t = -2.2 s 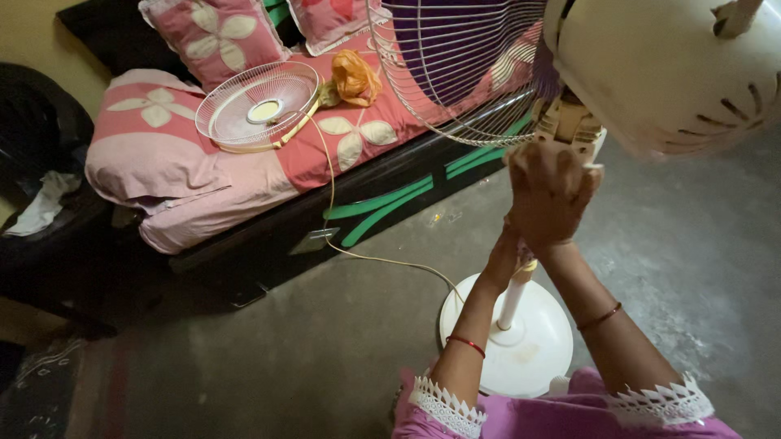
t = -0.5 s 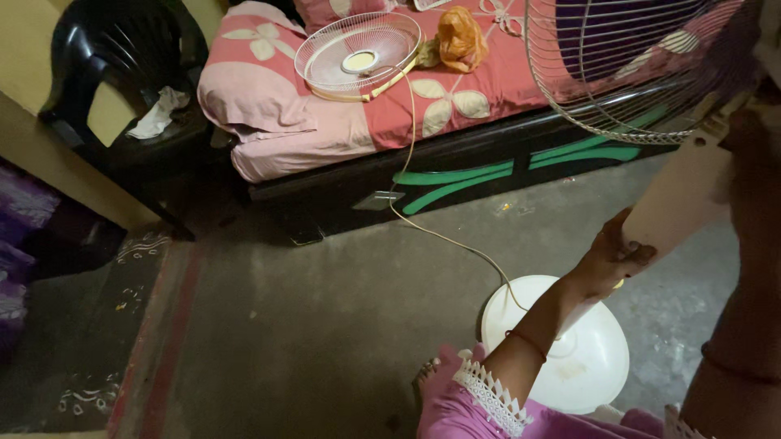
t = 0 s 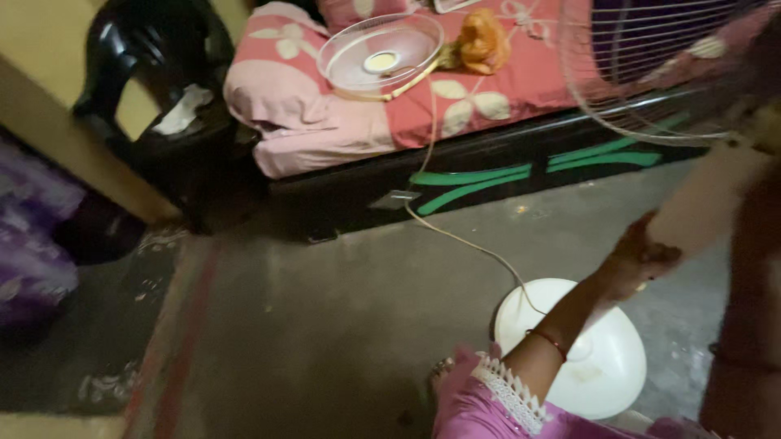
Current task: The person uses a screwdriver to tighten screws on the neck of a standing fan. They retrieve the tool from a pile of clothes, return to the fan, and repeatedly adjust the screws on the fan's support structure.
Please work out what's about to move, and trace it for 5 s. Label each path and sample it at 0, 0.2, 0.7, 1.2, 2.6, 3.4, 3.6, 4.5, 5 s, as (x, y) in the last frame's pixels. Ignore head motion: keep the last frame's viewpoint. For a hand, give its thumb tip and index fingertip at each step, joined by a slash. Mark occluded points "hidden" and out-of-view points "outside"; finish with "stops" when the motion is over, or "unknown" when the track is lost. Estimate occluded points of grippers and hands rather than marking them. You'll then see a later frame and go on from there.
small off-white rag: hidden hidden (751, 211) (768, 212) (580, 305) (616, 357) (616, 357) (616, 357) hidden
left hand: (681, 262)/(668, 219) (678, 255)/(665, 211) (681, 242)/(675, 194) (688, 268)/(686, 199) (562, 278)/(556, 244) (652, 276)/(643, 230) (769, 289)/(768, 223) outside unknown

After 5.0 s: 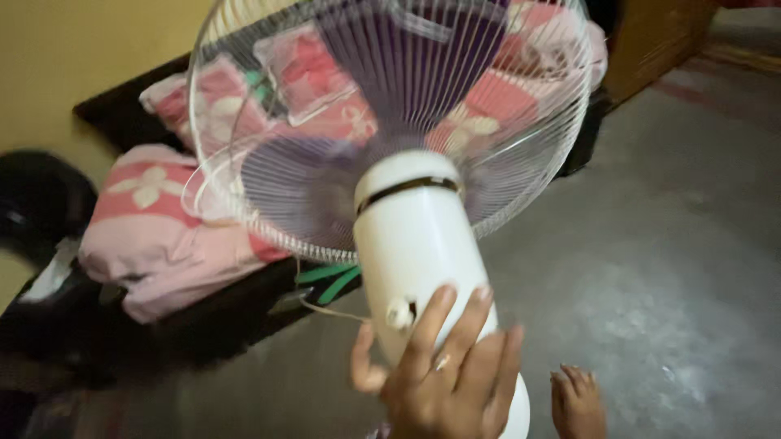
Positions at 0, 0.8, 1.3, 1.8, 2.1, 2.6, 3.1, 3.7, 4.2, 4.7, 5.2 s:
left hand: (515, 331)/(493, 344) outside unknown
right hand: (551, 374)/(555, 366) outside unknown

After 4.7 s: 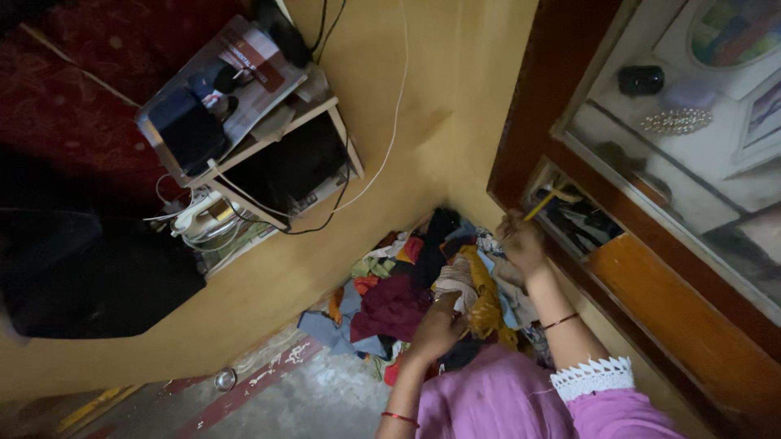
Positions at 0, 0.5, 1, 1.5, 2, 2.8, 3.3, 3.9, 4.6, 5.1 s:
yellow screwdriver with green handle: hidden hidden hidden hidden (497, 244) (423, 322) (425, 394) (446, 384) (458, 347) (447, 319)
yellow screwdriver shaft without handle: (539, 206) (482, 265) (438, 252) (434, 256) (429, 249) (420, 297) (434, 391) (464, 331) (527, 302) (639, 267)
left hand: (466, 316)/(458, 291) (454, 280)/(451, 264) (443, 271)/(447, 274) (436, 277)/(441, 279) (422, 277)/(426, 267) (407, 337)/(435, 344) (403, 426)/outside (426, 366)/(459, 371) (442, 341)/(458, 319) (440, 316)/(443, 296)
right hand: (518, 216)/(516, 213) (467, 291)/(467, 280) (529, 208)/(540, 190) (536, 189)/(553, 176) (471, 279)/(476, 259) (441, 392)/(433, 360) (459, 407)/(449, 393) (509, 386)/(490, 384) (531, 363)/(522, 366) (597, 278)/(594, 274)

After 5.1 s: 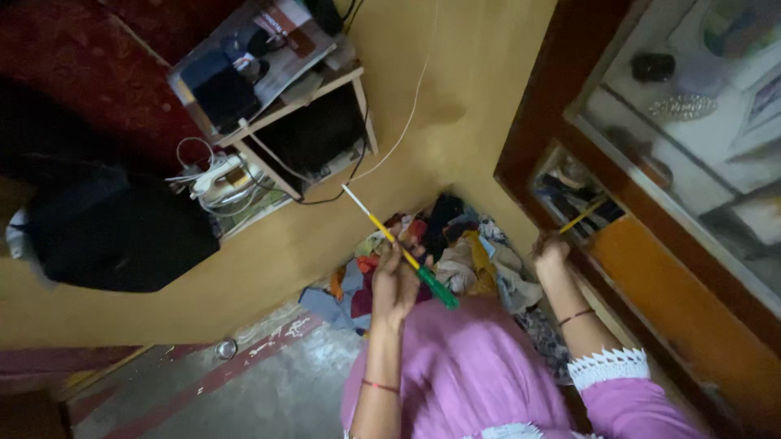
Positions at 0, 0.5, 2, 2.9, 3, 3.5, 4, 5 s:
yellow screwdriver with green handle: (400, 249) (407, 260) (277, 385) outside outside hidden hidden hidden
left hand: (394, 246)/(397, 230) (401, 257)/(403, 241) (257, 396)/(269, 370) outside outside unknown
right hand: (545, 229)/(543, 226) (562, 171)/(559, 170) (332, 379)/(331, 385) outside outside unknown

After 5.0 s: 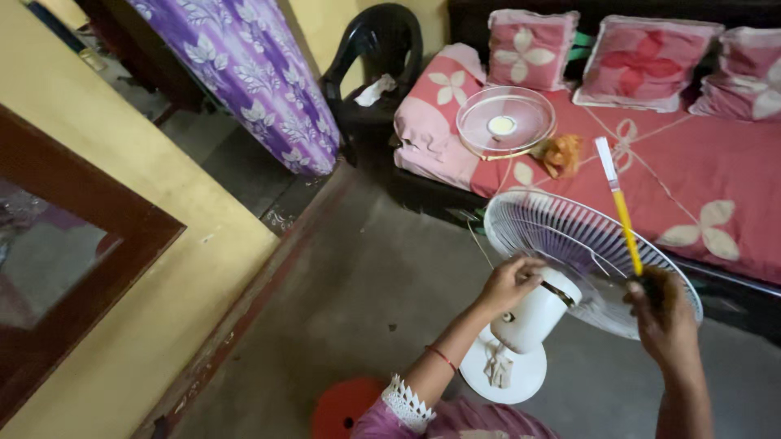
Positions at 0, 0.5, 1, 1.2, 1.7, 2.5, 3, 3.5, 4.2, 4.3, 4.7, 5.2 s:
yellow screwdriver with green handle: (628, 234) (522, 194) (451, 168) (444, 177) (593, 230) (691, 353) (662, 317) (676, 307) (551, 377) (548, 367) (557, 380) (557, 386)
left hand: (540, 277)/(542, 264) (539, 253)/(553, 215) (414, 193)/(411, 174) (429, 194)/(426, 183) (549, 249)/(567, 228) (613, 328)/(619, 310) (615, 292)/(624, 282) (651, 292)/(665, 279) (537, 345)/(536, 310) (538, 343)/(541, 314) (544, 331)/(546, 305) (545, 336)/(546, 306)
right hand: (631, 286)/(643, 273) (543, 206)/(552, 202) (446, 184)/(454, 183) (449, 196)/(455, 194) (570, 265)/(589, 267) (650, 359)/(655, 355) (627, 310)/(629, 309) (618, 335)/(625, 322) (537, 379)/(535, 372) (532, 376)/(531, 370) (538, 386)/(543, 386) (535, 394)/(541, 391)

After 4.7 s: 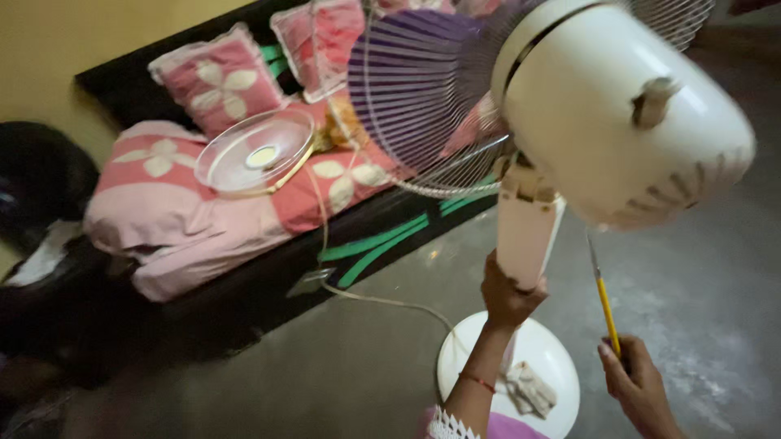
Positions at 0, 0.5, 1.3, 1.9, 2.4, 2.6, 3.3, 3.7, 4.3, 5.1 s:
yellow screwdriver with green handle: (608, 315) (630, 317) (598, 314) (592, 314) (614, 335) (609, 329) (557, 328) (566, 354) (429, 317) (532, 345)
left hand: (544, 275)/(511, 244) (550, 278)/(512, 247) (549, 283)/(509, 249) (537, 271)/(507, 246) (558, 273)/(536, 253) (526, 291)/(504, 261) (534, 339)/(548, 331) outside/(515, 371) (395, 359)/(376, 348) (491, 409)/(480, 406)
right hand: (606, 346)/(605, 340) (632, 358)/(624, 345) (611, 366)/(597, 351) (603, 370)/(594, 351) (617, 372)/(595, 350) (612, 370)/(591, 350) (561, 360)/(536, 343) (577, 374)/(539, 341) (594, 282)/(611, 252) (578, 290)/(586, 255)

